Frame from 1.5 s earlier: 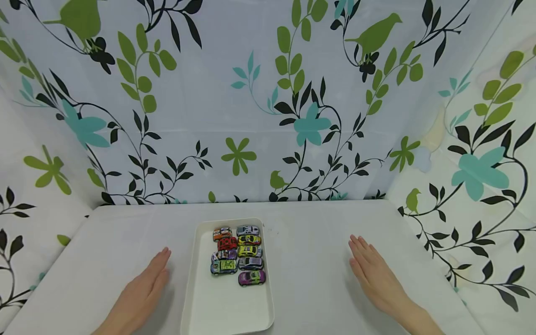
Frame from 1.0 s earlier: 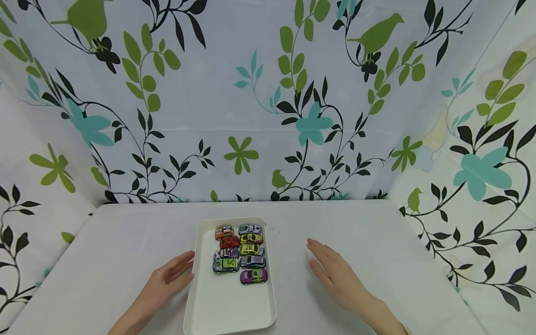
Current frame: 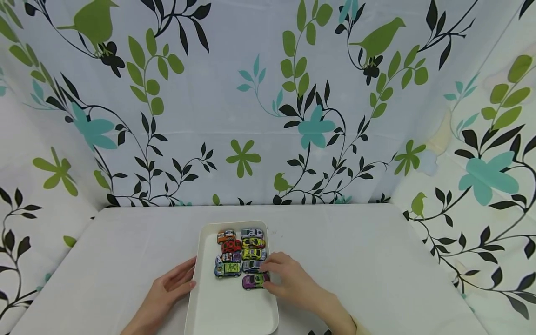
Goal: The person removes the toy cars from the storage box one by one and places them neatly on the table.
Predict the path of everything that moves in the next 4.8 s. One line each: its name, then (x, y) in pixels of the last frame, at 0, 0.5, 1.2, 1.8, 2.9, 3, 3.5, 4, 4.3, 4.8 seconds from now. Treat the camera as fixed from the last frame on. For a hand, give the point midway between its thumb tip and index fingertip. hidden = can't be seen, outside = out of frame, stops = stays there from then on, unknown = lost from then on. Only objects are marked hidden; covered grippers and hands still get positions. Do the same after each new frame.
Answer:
purple and green toy car: (255, 281) (255, 282) (255, 271) (275, 246) (302, 237) stops
right hand: (257, 278) (254, 281) (253, 272) (273, 248) (301, 236) (301, 236) (300, 235) (293, 231) (279, 238) (253, 257)

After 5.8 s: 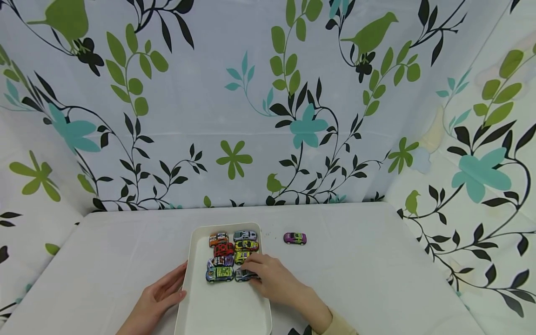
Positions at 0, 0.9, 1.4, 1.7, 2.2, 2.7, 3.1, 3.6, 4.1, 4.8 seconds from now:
gray toy car: (247, 274) (247, 276) (249, 268) (256, 262) (270, 252) (284, 247) (291, 246) (296, 248) stops
right hand: (241, 275) (240, 275) (244, 267) (250, 261) (265, 252) (277, 247) (285, 245) (290, 247) stops

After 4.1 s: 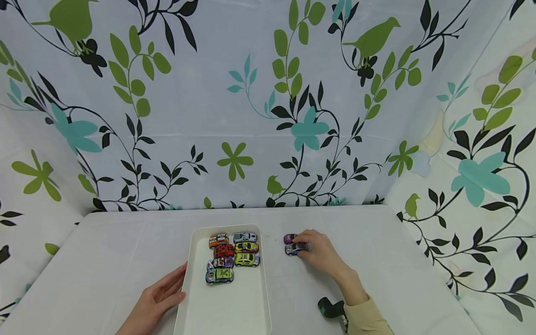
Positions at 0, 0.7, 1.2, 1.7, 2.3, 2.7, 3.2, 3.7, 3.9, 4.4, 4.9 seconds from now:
lime yellow toy car: (246, 260) (246, 260) (246, 260) (246, 260) (246, 260) (247, 262) (247, 263) (246, 262) (247, 259) (263, 252) (281, 252)
right hand: (291, 247) (290, 246) (280, 243) (258, 249) (240, 259) (241, 260) (240, 261) (239, 259) (240, 258) (255, 252) (274, 253)

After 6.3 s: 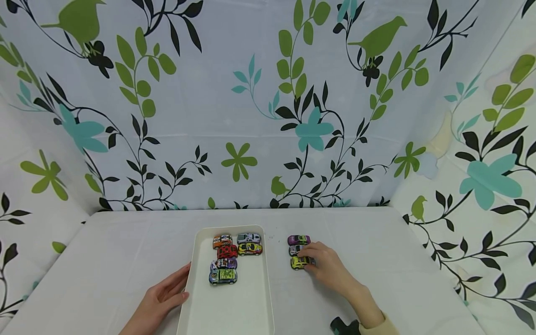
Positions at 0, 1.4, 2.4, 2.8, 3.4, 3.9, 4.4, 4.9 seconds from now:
right hand: (297, 261) (296, 259) (263, 247) (249, 245) (241, 247) stops

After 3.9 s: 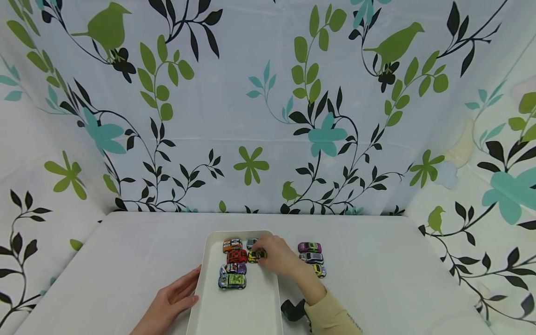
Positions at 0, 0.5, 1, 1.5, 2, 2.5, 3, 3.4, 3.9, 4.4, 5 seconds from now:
yellow and black toy car: (259, 255) (259, 256) (260, 253) (267, 253) (281, 255) (300, 252) (317, 247) (329, 244) (334, 247) stops
right hand: (251, 255) (251, 255) (252, 252) (259, 252) (273, 255) (292, 252) (310, 247) (321, 243) (326, 247) stops

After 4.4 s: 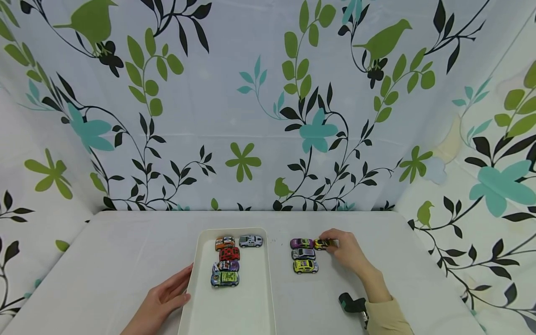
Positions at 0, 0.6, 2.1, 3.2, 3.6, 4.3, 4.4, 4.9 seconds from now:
silver-blue toy car: (250, 241) (250, 241) (250, 241) (252, 245) (251, 245) (255, 241) (259, 242) (272, 248)
right hand: (319, 243) (320, 241) (252, 236) (244, 243) (243, 243) (248, 241) (251, 242) (264, 247)

